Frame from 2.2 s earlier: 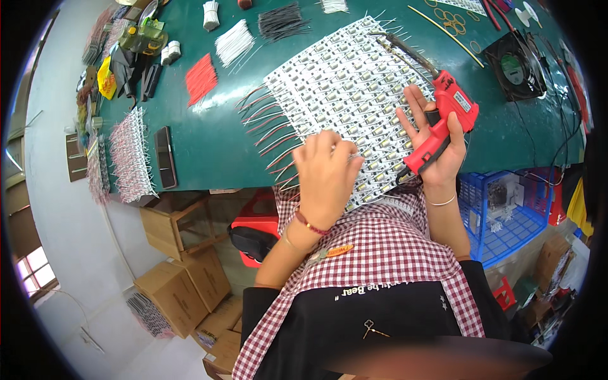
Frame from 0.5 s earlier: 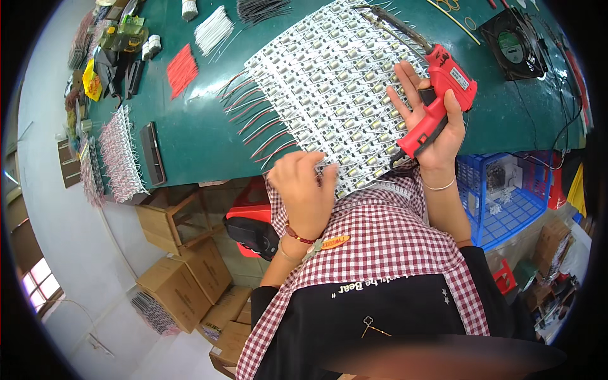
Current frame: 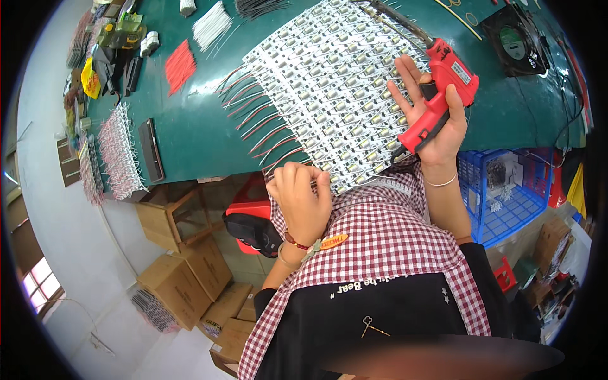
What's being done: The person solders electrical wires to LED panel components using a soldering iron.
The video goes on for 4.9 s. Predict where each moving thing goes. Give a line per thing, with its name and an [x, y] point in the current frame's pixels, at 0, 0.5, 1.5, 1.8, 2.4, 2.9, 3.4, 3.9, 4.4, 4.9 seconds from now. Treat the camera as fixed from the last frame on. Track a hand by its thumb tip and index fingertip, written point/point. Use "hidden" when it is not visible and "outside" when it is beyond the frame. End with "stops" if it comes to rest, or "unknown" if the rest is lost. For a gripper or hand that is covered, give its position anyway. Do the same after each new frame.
red soldering gun: [448, 72] [446, 74] [448, 73] [450, 77] [451, 80] [450, 82] [449, 77] [472, 66] [377, 10] [378, 25]
white LED panel with wires: [333, 87] [330, 86] [332, 85] [334, 83] [332, 78] [335, 78] [336, 76] [328, 76] stops
small bunch of black wires: hidden hidden hidden hidden hidden hidden [269, 5] [272, 7] [344, 74] [345, 79]
left hand: [324, 173]/[318, 175] [365, 174]/[358, 173] [326, 181]/[318, 190] [284, 88]/[276, 80] [274, 15]/[269, 9] [267, 9]/[268, 9] [267, 8]/[274, 6] [269, 13]/[284, 7] [336, 82]/[350, 86] [336, 90]/[340, 85]
right hand: [453, 85]/[427, 79] [451, 84]/[424, 78] [452, 86]/[429, 80] [455, 89]/[431, 81] [455, 92]/[431, 85] [452, 95]/[430, 88] [451, 88]/[430, 85] [471, 81]/[442, 67] [354, 46]/[353, 31] [351, 65]/[352, 49]

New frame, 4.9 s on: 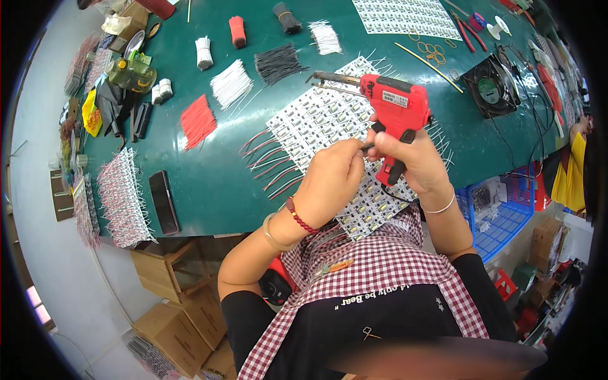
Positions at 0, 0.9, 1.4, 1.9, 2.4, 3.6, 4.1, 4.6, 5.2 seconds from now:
red soldering gun: [393, 102] [395, 117] [386, 120] [388, 121] [374, 123] [371, 136] [372, 135] [383, 129] [373, 130]
white LED panel with wires: [344, 138] [344, 138] [344, 138] [344, 138] [344, 138] [356, 144] [362, 147] stops
small bunch of black wires: [367, 146] [365, 151] [358, 157] [334, 149] [285, 121] [286, 118] stops
left hand: [359, 155]/[360, 150] [358, 156]/[358, 156] [348, 160]/[349, 156] [319, 151]/[321, 146] [274, 129]/[278, 121] stops
right hand: [375, 137]/[371, 120] [370, 155]/[374, 133] [364, 159]/[367, 146] [365, 157]/[367, 146] [363, 146]/[366, 153] [355, 163]/[360, 153] [360, 161]/[361, 157] [368, 156]/[369, 151] [359, 157]/[364, 158]

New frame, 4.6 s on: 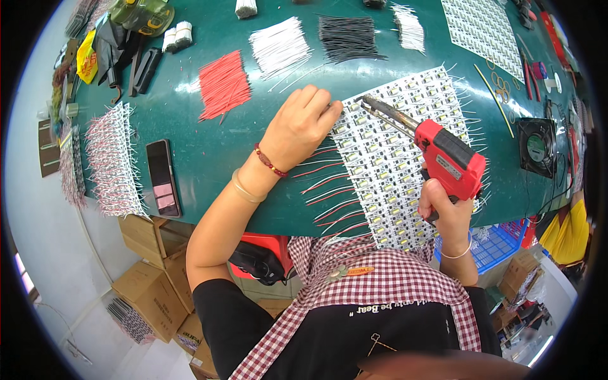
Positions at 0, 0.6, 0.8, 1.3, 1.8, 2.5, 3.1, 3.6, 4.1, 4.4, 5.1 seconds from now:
red soldering gun: [447, 158] [439, 156] [448, 155] [441, 155] [492, 160] [561, 199] [455, 165] [441, 177] [444, 180] [446, 178] [441, 179]
small bunch of black wires: [342, 106] [344, 105] [344, 105] [344, 106] hidden hidden [350, 126] [355, 126] [355, 126] [352, 131] [355, 124]
left hand: [325, 116]/[337, 106] [326, 118]/[337, 106] [327, 118]/[338, 106] [328, 118]/[338, 107] [330, 119]/[340, 107] [298, 131]/[315, 118] [329, 134]/[348, 123] [335, 136]/[351, 126] stops
right hand: [425, 181]/[424, 173] [417, 180]/[418, 180] [423, 179]/[424, 182] [419, 177]/[420, 183] [480, 178]/[467, 163] [555, 193]/[550, 193] [442, 189]/[435, 179] [420, 204]/[423, 185] [429, 200]/[426, 193] [430, 198]/[426, 191] [427, 198]/[424, 202]

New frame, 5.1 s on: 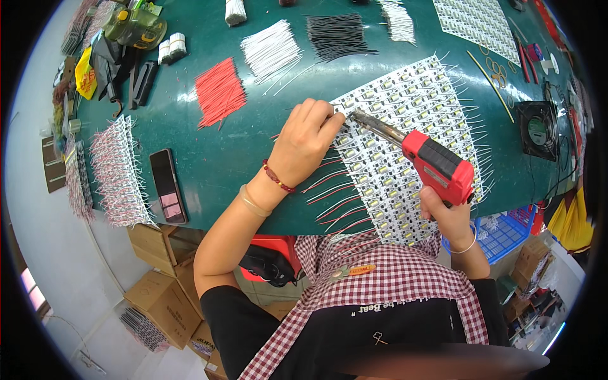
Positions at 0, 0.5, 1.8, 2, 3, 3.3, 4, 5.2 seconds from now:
red soldering gun: [436, 165] [441, 164] [444, 166] [447, 164] [439, 174] [440, 177] [438, 182] [443, 183]
small bunch of black wires: [345, 117] [344, 116] [337, 121] [339, 122] [347, 130] stops
left hand: [326, 128]/[339, 117] [325, 127]/[338, 117] [322, 130]/[333, 118] [311, 125]/[324, 114] [330, 141]/[342, 130] stops
right hand: [423, 185]/[420, 190] [427, 186]/[422, 181] [427, 193]/[424, 176] [431, 190]/[425, 179] [425, 195]/[420, 182] [420, 205]/[422, 187] [424, 201]/[419, 189] [417, 210]/[421, 191]

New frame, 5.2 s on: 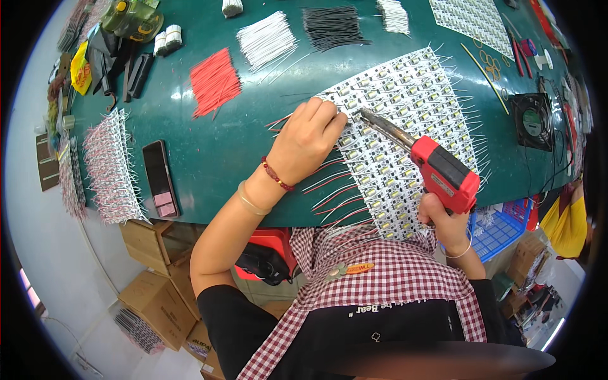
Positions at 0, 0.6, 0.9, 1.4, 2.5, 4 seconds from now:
red soldering gun: [443, 173] [466, 180] [452, 184] [440, 189] [444, 205] [447, 210]
small bunch of black wires: [347, 117] [345, 129] [353, 134] [354, 131] [360, 143] [360, 144]
left hand: [330, 129]/[343, 117] [328, 127]/[337, 120] [335, 140]/[347, 129] [338, 146]/[351, 129] [345, 157]/[359, 143] [345, 155]/[357, 145]
right hand: [416, 200]/[420, 181] [449, 206]/[436, 180] [435, 209]/[426, 187] [417, 217]/[418, 199] [424, 229]/[421, 205] [422, 232]/[421, 211]

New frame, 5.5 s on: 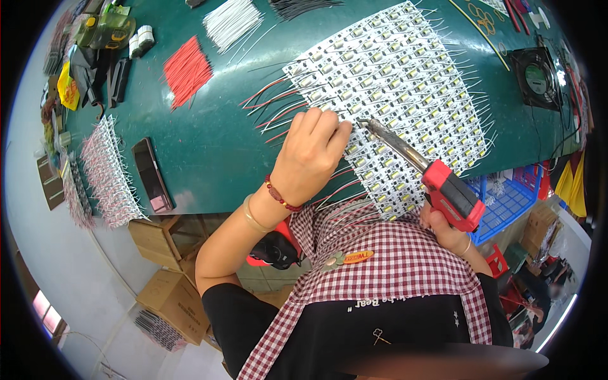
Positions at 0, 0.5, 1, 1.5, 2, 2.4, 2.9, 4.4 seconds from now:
red soldering gun: [450, 192] [455, 195] [448, 202] [448, 204] [455, 200] [455, 204] [451, 206] [450, 205]
small bunch of black wires: [351, 124] [359, 133] [360, 137] [360, 136] [358, 135] [356, 134] [365, 147] [364, 145]
left hand: [335, 139]/[349, 124] [340, 148]/[355, 131] [342, 149]/[357, 135] [343, 147]/[356, 136] [341, 146]/[355, 136] [341, 146]/[354, 135] [346, 158]/[361, 148] [345, 156]/[360, 145]
right hand: [421, 217]/[418, 205] [431, 219]/[429, 191] [422, 224]/[421, 214] [420, 225]/[420, 213] [427, 222]/[424, 211] [431, 227]/[431, 192] [424, 227]/[421, 217] [423, 226]/[422, 216]

